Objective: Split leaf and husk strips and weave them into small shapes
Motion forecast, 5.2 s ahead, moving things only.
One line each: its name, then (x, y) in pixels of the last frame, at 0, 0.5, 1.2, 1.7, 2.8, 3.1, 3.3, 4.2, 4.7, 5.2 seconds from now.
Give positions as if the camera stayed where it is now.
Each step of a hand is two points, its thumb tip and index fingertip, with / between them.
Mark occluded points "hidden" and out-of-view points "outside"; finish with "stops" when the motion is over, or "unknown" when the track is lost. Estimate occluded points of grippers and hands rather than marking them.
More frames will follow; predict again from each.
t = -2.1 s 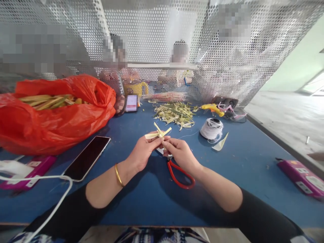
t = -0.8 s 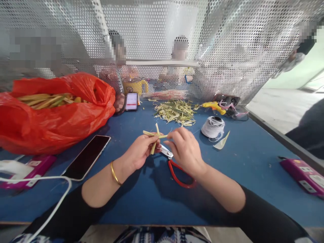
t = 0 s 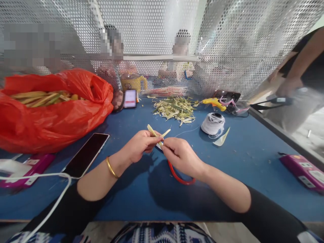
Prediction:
small woven cross of husk strips: (159, 138) (161, 138) (163, 140) (162, 139) (146, 122) (150, 125) (152, 126) (151, 127) (160, 136) (159, 140)
scissors with red and yellow handles: (172, 167) (172, 167) (172, 167) (172, 167) (180, 141) (175, 143) (175, 144) (182, 138) (169, 156) (169, 156)
left hand: (168, 139)/(162, 141) (166, 136)/(164, 139) (171, 142)/(166, 145) (167, 142)/(165, 141) (146, 124)/(146, 121) (152, 128)/(150, 125) (152, 131)/(152, 127) (152, 128)/(151, 124) (160, 133)/(163, 133) (169, 143)/(165, 146)
right hand: (164, 147)/(173, 154) (161, 148)/(165, 158) (164, 137)/(166, 140) (172, 131)/(171, 136) (176, 156)/(175, 137) (176, 154)/(173, 138) (177, 152)/(174, 139) (181, 145)/(180, 139) (175, 138)/(173, 140) (162, 133)/(168, 139)

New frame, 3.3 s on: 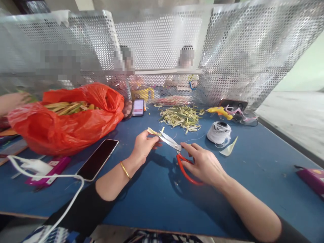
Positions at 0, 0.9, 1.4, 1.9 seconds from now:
small woven cross of husk strips: (158, 134) (157, 135) (165, 143) (165, 147)
scissors with red and yellow handles: (180, 151) (188, 146) (175, 163) (175, 163)
left hand: (159, 138)/(158, 135) (159, 135)/(158, 131) (166, 141)/(169, 141) (175, 150)/(171, 153)
right hand: (182, 160)/(179, 147) (186, 153)/(185, 147) (180, 146)/(178, 148) (168, 141)/(173, 146)

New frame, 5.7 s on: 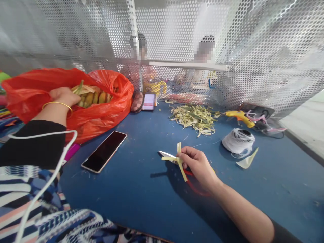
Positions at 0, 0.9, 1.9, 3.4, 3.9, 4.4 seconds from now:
bunch of loose pale husks: (80, 91) (151, 114) (166, 125) stops
bunch of thick green husk stalks: hidden hidden hidden (93, 98) (86, 88) (143, 92)
left hand: (97, 95)/(73, 93) (142, 105)/(152, 101) (144, 102)/(148, 100) (101, 103)/(91, 102) (96, 98)/(93, 97) (141, 100)/(145, 92)

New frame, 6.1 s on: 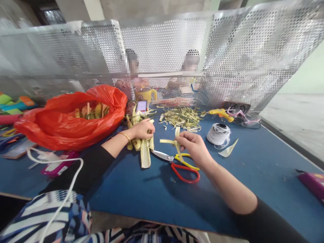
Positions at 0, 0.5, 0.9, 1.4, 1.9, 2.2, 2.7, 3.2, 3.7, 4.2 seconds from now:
small woven cross of husk strips: (176, 142) (179, 143) (171, 144) (169, 145) (170, 149) (171, 144) (168, 140) (171, 147) stops
scissors with red and yellow handles: (175, 161) (175, 161) (175, 161) (175, 161) (175, 161) (175, 161) (175, 161) (175, 161) (175, 161) (180, 178)
pale tapered husk piece: (228, 151) (228, 151) (228, 151) (228, 151) (228, 151) (228, 151) (228, 151) (236, 146) (187, 144) (172, 135)
bunch of loose pale husks: (145, 142) (148, 131) stops
left hand: (151, 135)/(149, 137) (182, 145)/(179, 146) (175, 144)/(174, 143) (174, 142)/(173, 147) (181, 153)/(176, 157) (175, 145)/(174, 145) (171, 144)/(171, 141) (170, 149)/(166, 151) (193, 152)/(189, 153) (178, 140)/(176, 137)
right hand: (175, 138)/(178, 143) (179, 139)/(182, 145) (177, 146)/(177, 150) (174, 146)/(181, 156) (174, 145)/(177, 150) (180, 146)/(179, 145) (195, 178)/(195, 178) (235, 155)/(231, 159) (188, 140)/(187, 145) (198, 193)/(183, 172)

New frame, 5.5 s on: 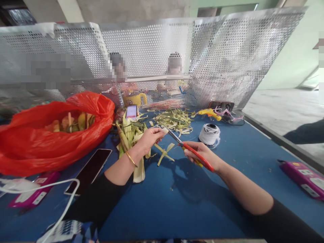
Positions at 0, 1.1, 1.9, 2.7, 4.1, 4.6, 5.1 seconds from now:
scissors with red and yellow handles: (184, 145) (191, 156) (202, 161) stops
pale tapered husk piece: (162, 133) (160, 150) (169, 158) (167, 149) (162, 145) (159, 144) (157, 144)
left hand: (168, 134)/(165, 135) (168, 141)/(166, 138) (178, 159)/(171, 161) (168, 147)/(171, 156) (169, 153)/(168, 153) stops
right hand: (182, 151)/(177, 149) (195, 159)/(194, 156) (173, 142)/(178, 148) (175, 167)/(174, 170) (170, 152)/(174, 155) (168, 152)/(173, 149) (168, 154)/(164, 156)

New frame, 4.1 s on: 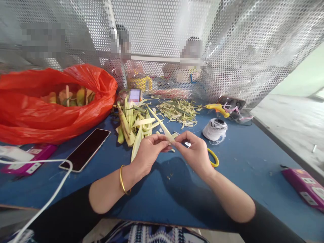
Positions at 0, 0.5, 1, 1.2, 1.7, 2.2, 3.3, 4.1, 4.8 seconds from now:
pale tapered husk piece: (167, 133) (165, 132) (163, 131) (163, 132) (165, 132) (167, 131) (164, 141) (166, 133) (165, 133)
left hand: (172, 143)/(171, 142) (174, 142)/(171, 143) (173, 141)/(169, 142) (174, 141)/(169, 144) (172, 144)/(169, 144) (172, 143)/(170, 143) (178, 148)/(173, 143) (173, 143)/(168, 144) (167, 142)/(167, 142)
right hand: (174, 142)/(177, 145) (172, 142)/(177, 139) (172, 144)/(167, 145) (171, 144)/(169, 147) (172, 142)/(170, 146) (171, 143)/(171, 147) (172, 143)/(177, 138) (176, 137)/(175, 137) (173, 142)/(169, 144)

